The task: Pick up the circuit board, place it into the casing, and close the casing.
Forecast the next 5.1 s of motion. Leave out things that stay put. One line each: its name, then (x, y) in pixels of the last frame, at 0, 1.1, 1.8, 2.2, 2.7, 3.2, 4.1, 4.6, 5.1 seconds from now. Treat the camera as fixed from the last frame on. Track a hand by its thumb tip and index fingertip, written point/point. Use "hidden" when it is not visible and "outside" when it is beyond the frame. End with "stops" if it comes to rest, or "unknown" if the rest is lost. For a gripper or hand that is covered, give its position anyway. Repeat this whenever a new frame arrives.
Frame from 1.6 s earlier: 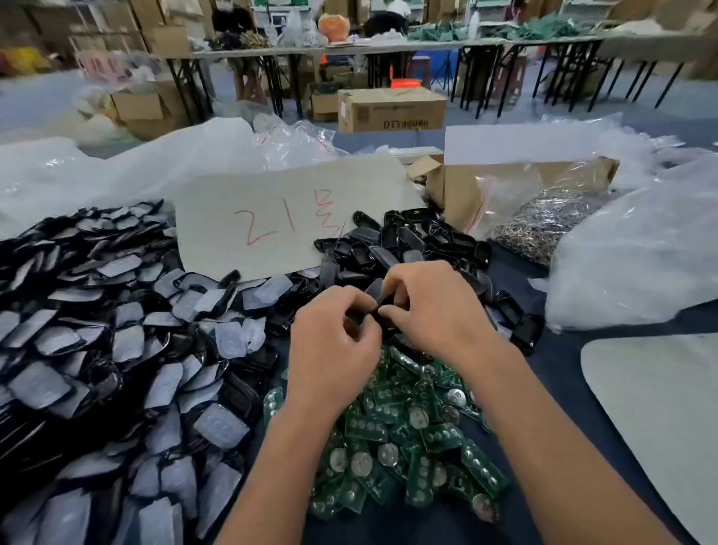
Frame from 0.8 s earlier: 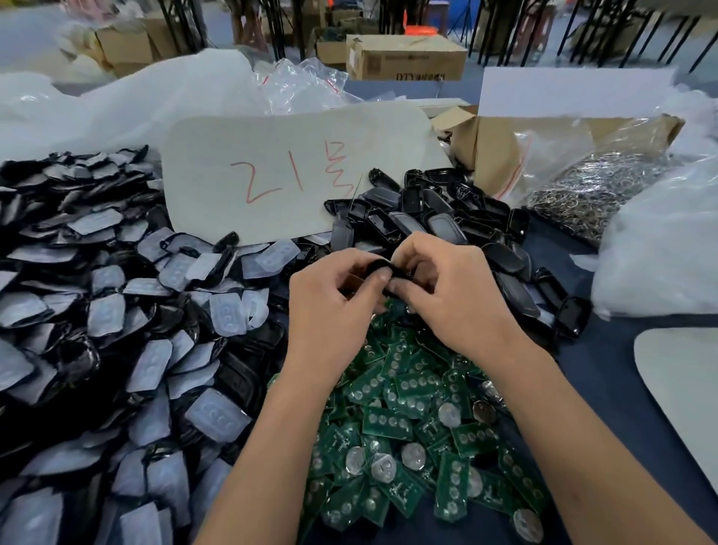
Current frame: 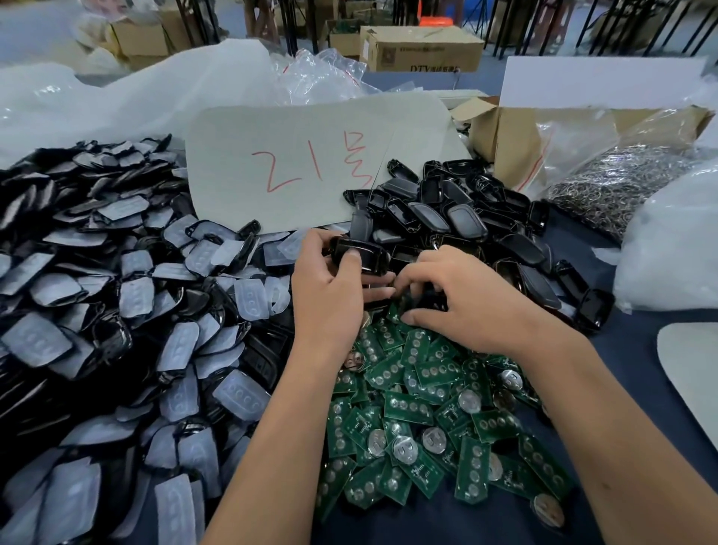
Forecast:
black key fob back casing: (359, 255) (381, 259) (399, 258) (393, 243) (397, 265) (389, 267) (380, 264) (339, 233) (117, 238)
green circuit board: hidden (436, 261) (436, 244) (423, 251) (414, 254) (403, 262) (384, 267) (344, 239) (128, 238)
left hand: (347, 251)/(349, 242) (384, 262)/(380, 225) (402, 284)/(393, 228) (383, 258)/(390, 241) (380, 256)/(400, 252) (372, 254)/(387, 259) (379, 268)/(374, 259) (334, 232)/(333, 232) (108, 232)/(108, 230)
right hand: (398, 318)/(399, 300) (427, 250)/(429, 246) (443, 233)/(448, 228) (431, 237)/(439, 238) (420, 238)/(432, 240) (412, 249)/(424, 254) (396, 269)/(400, 259) (352, 248)/(365, 245) (239, 241)/(186, 236)

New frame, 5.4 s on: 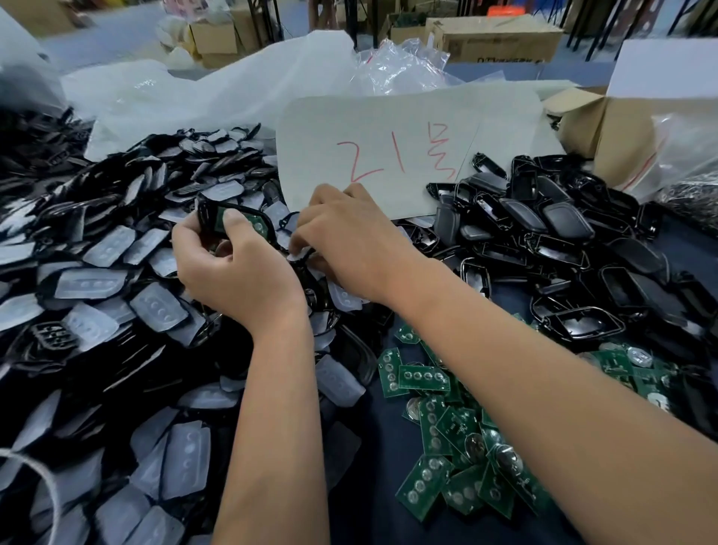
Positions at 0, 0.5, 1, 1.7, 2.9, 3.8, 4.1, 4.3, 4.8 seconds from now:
black key fob back casing: (236, 222) (246, 217) (356, 222) (315, 222) (466, 254) (468, 265) (453, 252) (453, 254) (460, 240)
green circuit board: (243, 225) (253, 217) (363, 227) (323, 224) (465, 258) (456, 254) (453, 253) (451, 252) (460, 240)
black key fob cover with button pad: hidden (332, 212) (421, 233) (392, 247) (495, 211) (492, 242) (479, 243) (480, 243) (517, 243)
left hand: (230, 218)/(229, 216) (239, 212)/(223, 188) (350, 206)/(364, 194) (303, 212)/(314, 197) (479, 226)/(483, 228) (475, 240)/(487, 252) (475, 248)/(470, 267) (474, 247)/(475, 268) (463, 248)/(456, 192)
right hand: (318, 246)/(291, 245) (337, 208)/(330, 195) (427, 226)/(436, 223) (401, 260)/(414, 254) (505, 247)/(532, 254) (516, 252)/(507, 227) (467, 270)/(481, 234) (474, 267)/(482, 241) (523, 248)/(512, 223)

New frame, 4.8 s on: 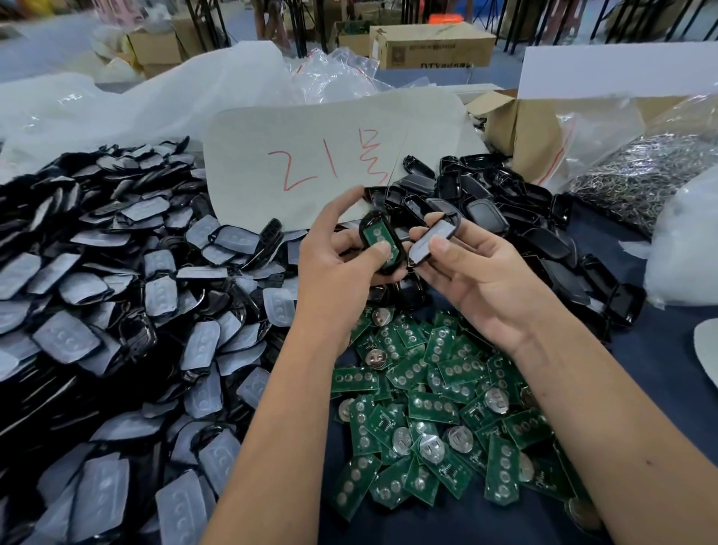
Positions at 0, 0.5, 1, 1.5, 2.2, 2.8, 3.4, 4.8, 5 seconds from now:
black key fob back casing: (381, 242) (376, 241) (378, 245) (393, 237) (425, 249) (427, 263) (419, 244) (415, 257) (415, 257)
black key fob cover with button pad: (432, 240) (425, 244) (420, 249) (422, 247) (432, 242) (424, 257) (418, 239) (415, 253) (415, 253)
left hand: (386, 249)/(372, 196) (382, 247)/(372, 229) (383, 250)/(378, 228) (396, 246)/(380, 240) (425, 274)/(427, 235) (420, 279)/(433, 252) (415, 257)/(409, 240) (401, 269)/(397, 252) (405, 274)/(398, 256)
right hand: (436, 245)/(427, 222) (427, 254)/(414, 227) (420, 258)/(412, 232) (417, 255)/(413, 235) (414, 251)/(428, 240) (436, 242)/(427, 237) (451, 233)/(434, 226) (420, 263)/(415, 244) (414, 264)/(420, 226)

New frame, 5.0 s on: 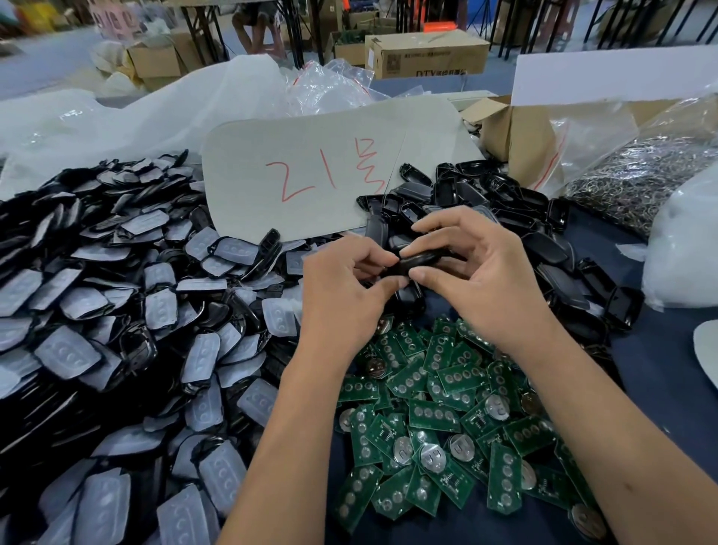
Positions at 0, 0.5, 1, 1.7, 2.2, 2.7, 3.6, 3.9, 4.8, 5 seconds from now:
black key fob back casing: (413, 265) (417, 270) (393, 253) (398, 256) (407, 250) (428, 257) outside outside (697, 335) (697, 335)
black key fob cover with button pad: (413, 261) (417, 266) (393, 248) (398, 252) (407, 246) (428, 254) outside outside (697, 330) (697, 330)
left hand: (403, 282)/(395, 265) (408, 289)/(396, 238) (408, 270)/(389, 241) (410, 269)/(394, 250) (388, 251)/(409, 247) (414, 259)/(406, 253) (622, 327)/(646, 321) (521, 288)/(548, 290) (332, 258)/(321, 265) (325, 256)/(314, 262)
right hand: (412, 272)/(417, 234) (408, 285)/(418, 240) (426, 237)/(416, 263) (420, 244)/(430, 274) (430, 243)/(430, 270) (409, 283)/(418, 256) (657, 323)/(656, 289) (599, 317)/(603, 286) (376, 336)/(366, 331) (345, 348)/(328, 316)

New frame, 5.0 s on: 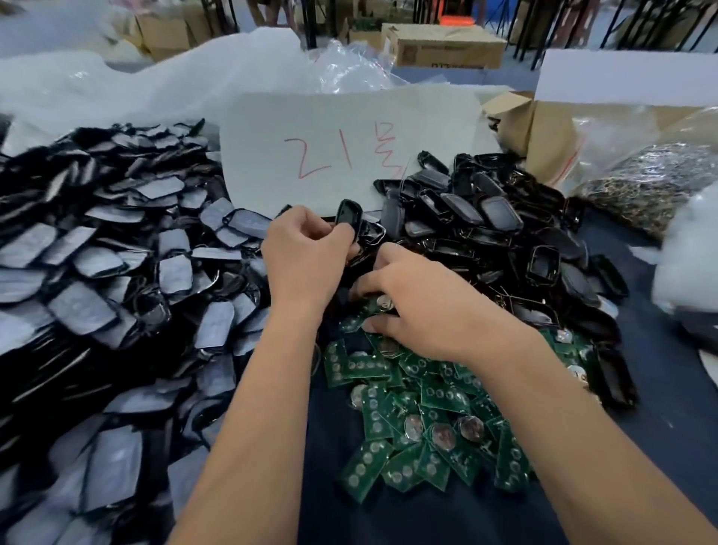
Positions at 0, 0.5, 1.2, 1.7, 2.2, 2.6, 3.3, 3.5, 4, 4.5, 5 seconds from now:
black key fob back casing: (348, 220) (387, 213) (424, 224) (423, 232) (420, 235) (422, 236) (422, 235) (420, 237) (419, 234) (410, 206) (224, 178)
green circuit board: hidden (453, 202) (463, 224) (461, 223) (449, 229) (439, 231) (436, 230) (434, 232) (423, 235) (412, 210) (231, 186)
left hand: (345, 233)/(334, 238) (370, 230)/(373, 216) (412, 245)/(418, 223) (414, 250)/(419, 220) (419, 250)/(422, 215) (425, 251)/(428, 218) (426, 238)/(423, 223) (424, 241)/(421, 226) (414, 243)/(417, 231) (405, 208)/(400, 207) (215, 165)/(207, 170)
right hand: (358, 326)/(342, 295) (441, 215)/(438, 189) (448, 212)/(458, 205) (446, 213)/(462, 213) (443, 214)/(457, 210) (439, 221)/(449, 216) (437, 225)/(446, 219) (435, 230)/(444, 220) (424, 235)/(451, 215) (424, 214)/(428, 207) (289, 312)/(261, 303)

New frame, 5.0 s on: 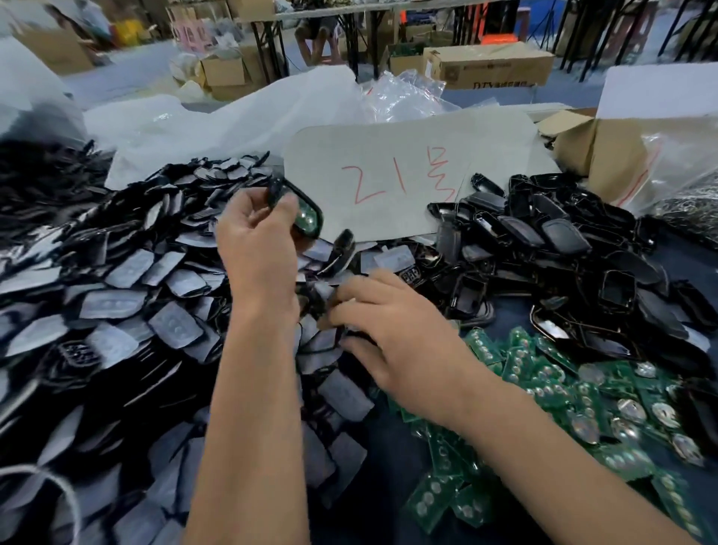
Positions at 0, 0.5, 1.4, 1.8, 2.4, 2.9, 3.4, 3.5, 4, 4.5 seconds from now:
black key fob back casing: (297, 209) (258, 210) (495, 291) (500, 293) (493, 281) (495, 276) (469, 252) (468, 252) (470, 251) (474, 253)
green circuit board: (303, 216) (265, 216) (492, 292) (498, 294) hidden hidden (469, 252) (468, 252) (471, 253) (475, 254)
left hand: (289, 197)/(284, 202) (250, 195)/(255, 202) (497, 256)/(511, 265) (505, 255)/(529, 267) (493, 254)/(500, 263) (510, 262)/(516, 259) (465, 256)/(453, 219) (467, 255)/(458, 225) (470, 257)/(460, 228) (479, 259)/(463, 221)
right hand: (353, 334)/(327, 325) (325, 331)/(311, 327) (535, 256)/(521, 247) (540, 257)/(523, 246) (519, 254)/(522, 246) (526, 248)/(516, 242) (538, 246)/(513, 234) (536, 248)/(512, 235) (536, 246)/(514, 236) (532, 249)/(512, 242)

